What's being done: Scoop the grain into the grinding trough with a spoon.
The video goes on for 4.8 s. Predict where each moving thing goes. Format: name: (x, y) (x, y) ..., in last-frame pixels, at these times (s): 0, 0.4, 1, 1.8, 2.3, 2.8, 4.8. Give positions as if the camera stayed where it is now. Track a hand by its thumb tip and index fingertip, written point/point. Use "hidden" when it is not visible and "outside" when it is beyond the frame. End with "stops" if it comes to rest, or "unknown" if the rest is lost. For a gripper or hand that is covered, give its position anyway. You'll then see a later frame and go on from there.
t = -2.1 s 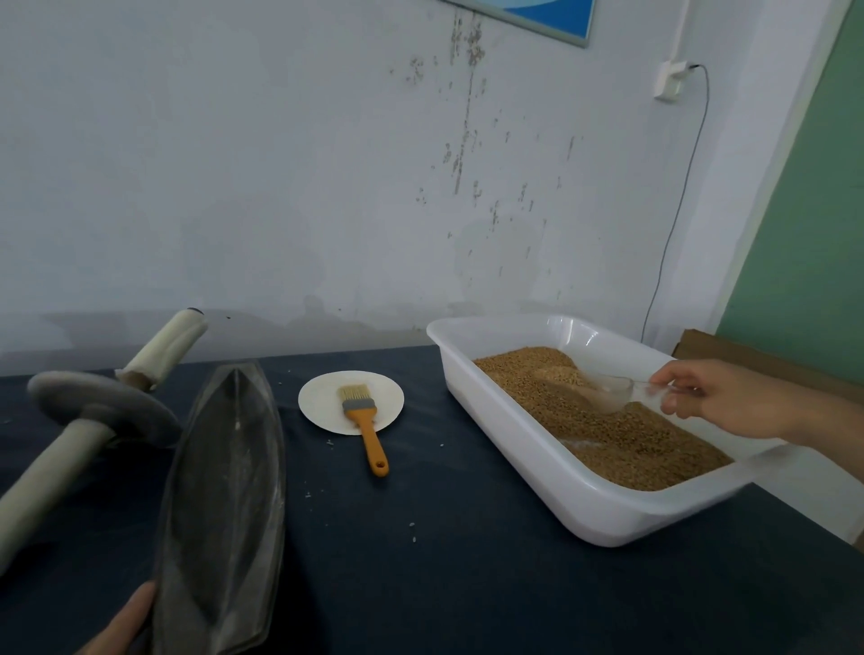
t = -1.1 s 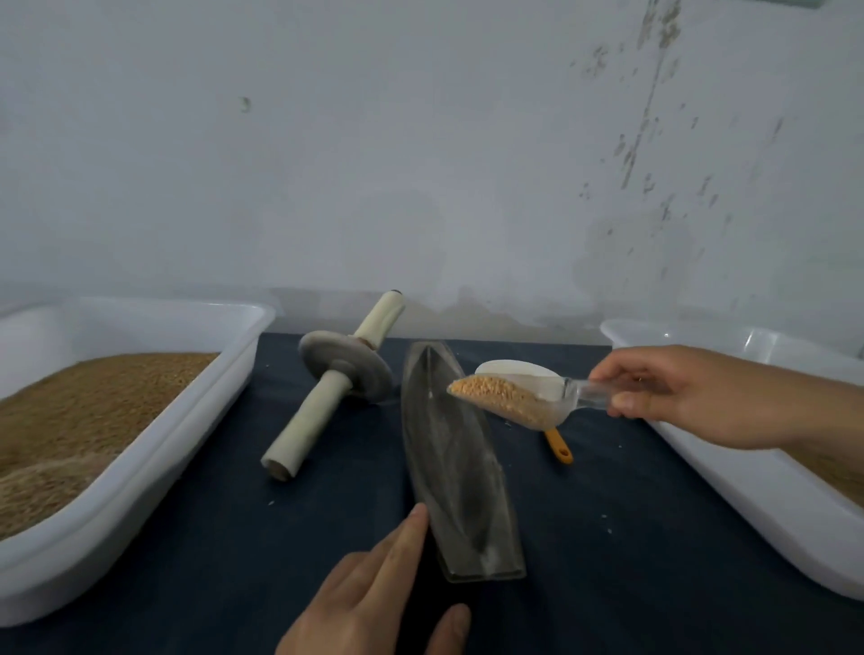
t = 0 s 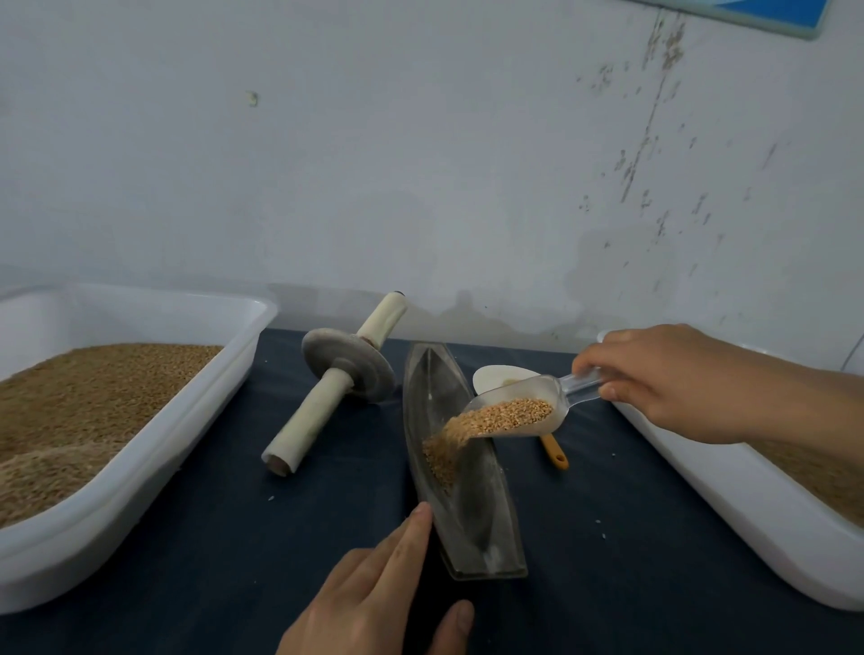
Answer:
left hand: (503, 631)/(497, 492) (487, 637)/(468, 539) (482, 629)/(460, 530) outside/(459, 475) unknown
right hand: (594, 383)/(573, 382) (596, 382)/(572, 380) (597, 382)/(573, 381) (599, 415)/(576, 406) unknown

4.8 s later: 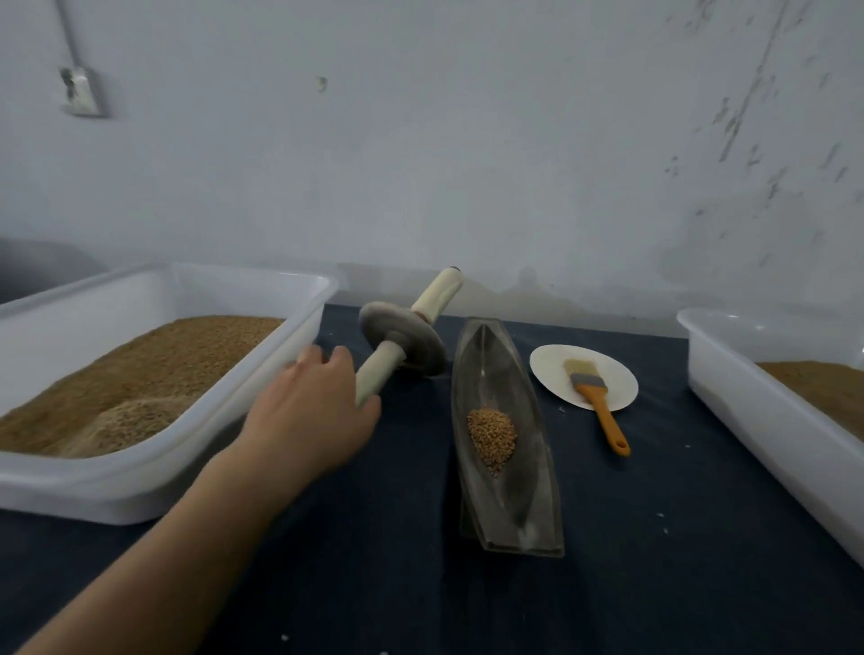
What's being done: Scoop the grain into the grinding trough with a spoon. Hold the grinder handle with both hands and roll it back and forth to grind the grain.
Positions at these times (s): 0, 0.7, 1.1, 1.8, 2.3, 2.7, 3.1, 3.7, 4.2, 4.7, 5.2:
metal grinding wheel with white-wrapped handles: (402, 338) (410, 338) (484, 334) (504, 397) (483, 356) (510, 417) (495, 403) (501, 405) (496, 368) (500, 354) (509, 418)
left hand: (377, 388)/(348, 355) (385, 374)/(368, 366) (416, 358)/(403, 339) (431, 398)/(430, 381) (429, 357)/(428, 349) (417, 404)/(409, 385) (423, 392)/(420, 380) (427, 393)/(426, 382) (439, 354)/(437, 349) (439, 343)/(440, 342) (419, 420)/(422, 396)

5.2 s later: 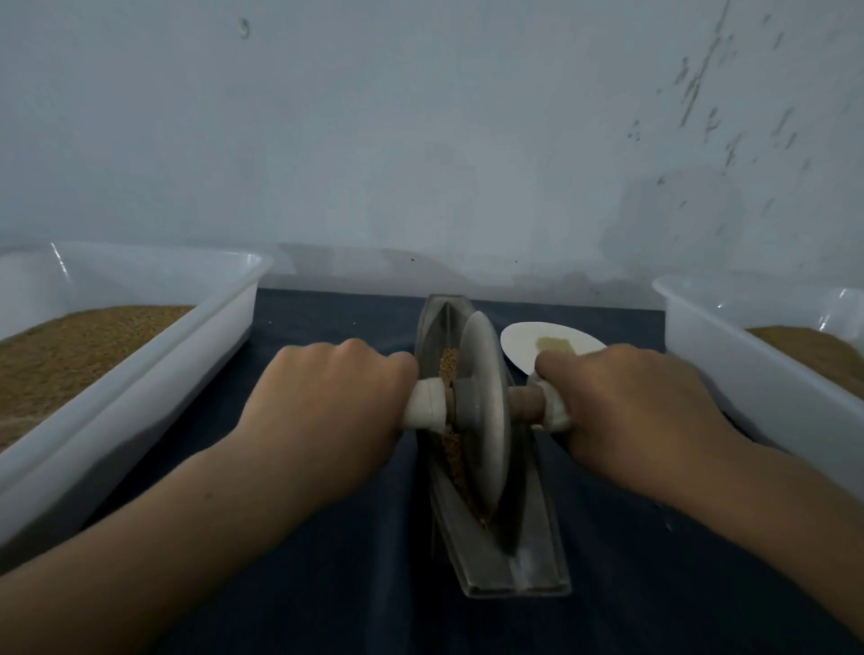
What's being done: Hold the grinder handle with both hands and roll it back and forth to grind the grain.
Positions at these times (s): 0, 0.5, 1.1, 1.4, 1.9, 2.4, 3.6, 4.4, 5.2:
metal grinding wheel with white-wrapped handles: (482, 406) (452, 335) (477, 366) (455, 344) (470, 372) (477, 397) (457, 345) (466, 350) (473, 361)
left hand: (376, 419)/(376, 391) (391, 340)/(381, 336) (372, 356)/(366, 347) (375, 361)/(375, 345) (385, 384)/(379, 365) (393, 426)/(378, 393) (386, 351)/(383, 344) stops
right hand: (563, 436)/(560, 398) (515, 335)/(524, 327) (530, 384)/(545, 379) (514, 347)/(523, 344) (529, 398)/(534, 383) (549, 414)/(562, 387) (513, 344)/(515, 334) (511, 359)/(521, 349) (528, 367)/(540, 362)

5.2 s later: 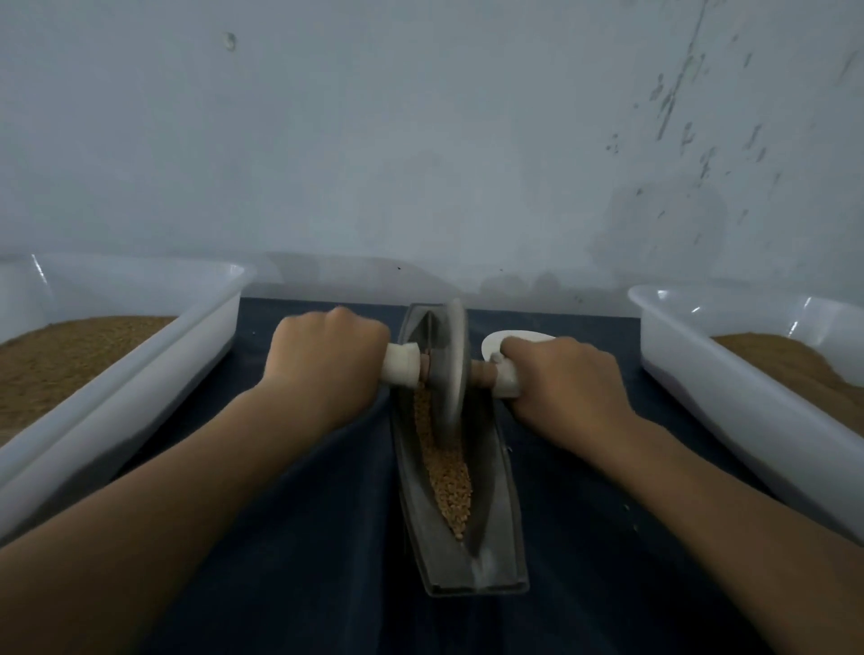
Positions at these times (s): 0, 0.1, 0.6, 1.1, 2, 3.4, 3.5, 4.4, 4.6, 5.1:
metal grinding wheel with white-wrapped handles: (451, 370) (453, 404) (435, 344) (444, 384) (441, 338) (440, 342) (439, 338) (455, 380) (467, 422) (451, 388)
left hand: (368, 357)/(365, 349) (364, 401)/(352, 387) (375, 360)/(365, 350) (363, 396)/(348, 383) (367, 337)/(360, 336) (369, 347)/(365, 343) (376, 336)/(369, 330) (378, 361)/(375, 348) (339, 437)/(354, 392) (367, 397)/(369, 373)
right hand: (505, 376)/(516, 371) (526, 416)/(544, 399) (492, 348)/(509, 343) (529, 402)/(542, 388) (488, 346)/(503, 342) (488, 352)/(499, 345) (484, 341)/(494, 332) (509, 387)/(522, 377) (538, 448)/(547, 422) (523, 403)/(543, 390)

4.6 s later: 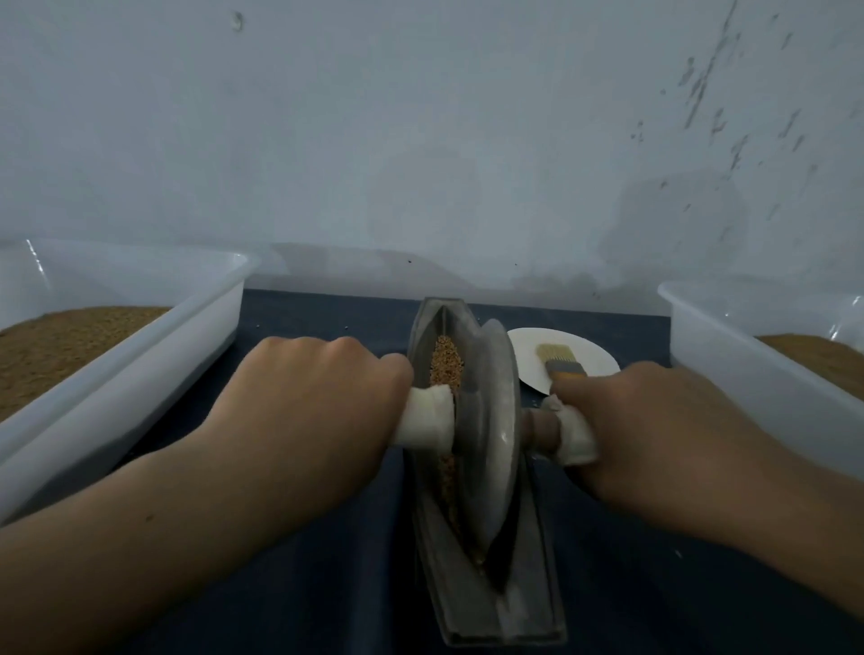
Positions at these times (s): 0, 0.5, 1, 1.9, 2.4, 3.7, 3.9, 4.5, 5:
metal grinding wheel with white-wrapped handles: (489, 428) (470, 389) (453, 333) (451, 376) (455, 337) (456, 337) (459, 348) (468, 408) (491, 396)
left hand: (347, 440)/(364, 392) (378, 397)/(380, 371) (385, 327)/(381, 324) (371, 379)/(360, 371) (385, 329)/(377, 325) (387, 333)/(383, 331) (371, 355)/(374, 346) (378, 402)/(367, 395) (371, 386)/(364, 377)
right hand: (567, 458)/(579, 430) (548, 407)/(572, 393) (509, 343)/(518, 338) (540, 387)/(537, 372) (499, 341)/(515, 338) (501, 338)/(518, 338) (518, 358)/(530, 349) (557, 416)/(575, 402) (600, 405)/(619, 395)

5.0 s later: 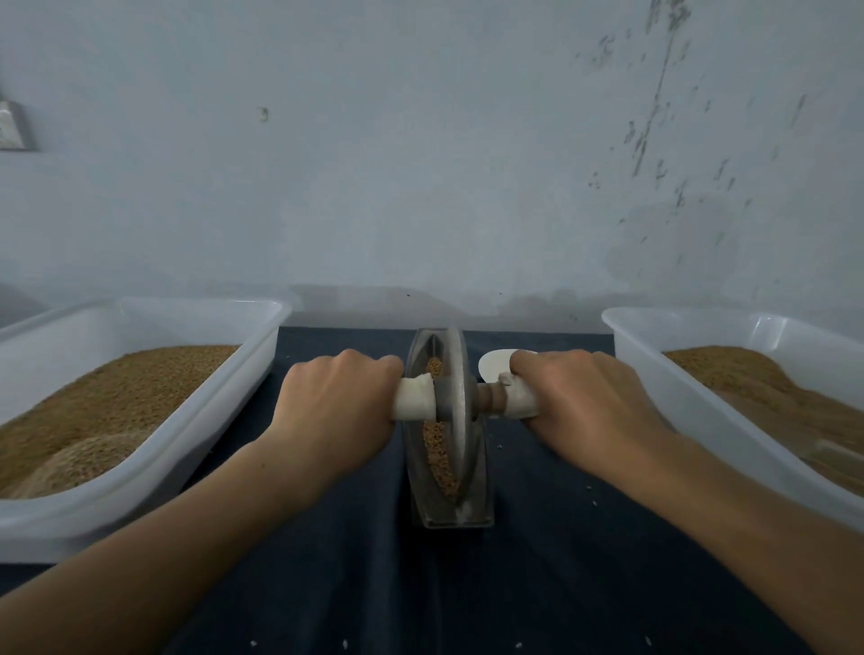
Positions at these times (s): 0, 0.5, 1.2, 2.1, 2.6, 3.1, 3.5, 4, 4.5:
metal grinding wheel with white-wrapped handles: (458, 398) (451, 412) (450, 400) (441, 355) (440, 357) (441, 364) (443, 395) (450, 415) (455, 418)
left hand: (380, 395)/(375, 389) (381, 415)/(376, 410) (370, 400)/(374, 403) (379, 357)/(380, 356) (384, 358)/(380, 358) (383, 365)/(381, 364) (367, 413)/(375, 405) (368, 420)/(372, 415) (366, 427)/(371, 421)
right hand: (532, 402)/(537, 394) (522, 429)/(521, 406) (518, 409)/(519, 406) (484, 363)/(491, 359) (485, 365)/(493, 360) (485, 368)/(495, 363) (509, 411)/(509, 400) (534, 436)/(524, 417) (538, 449)/(533, 426)

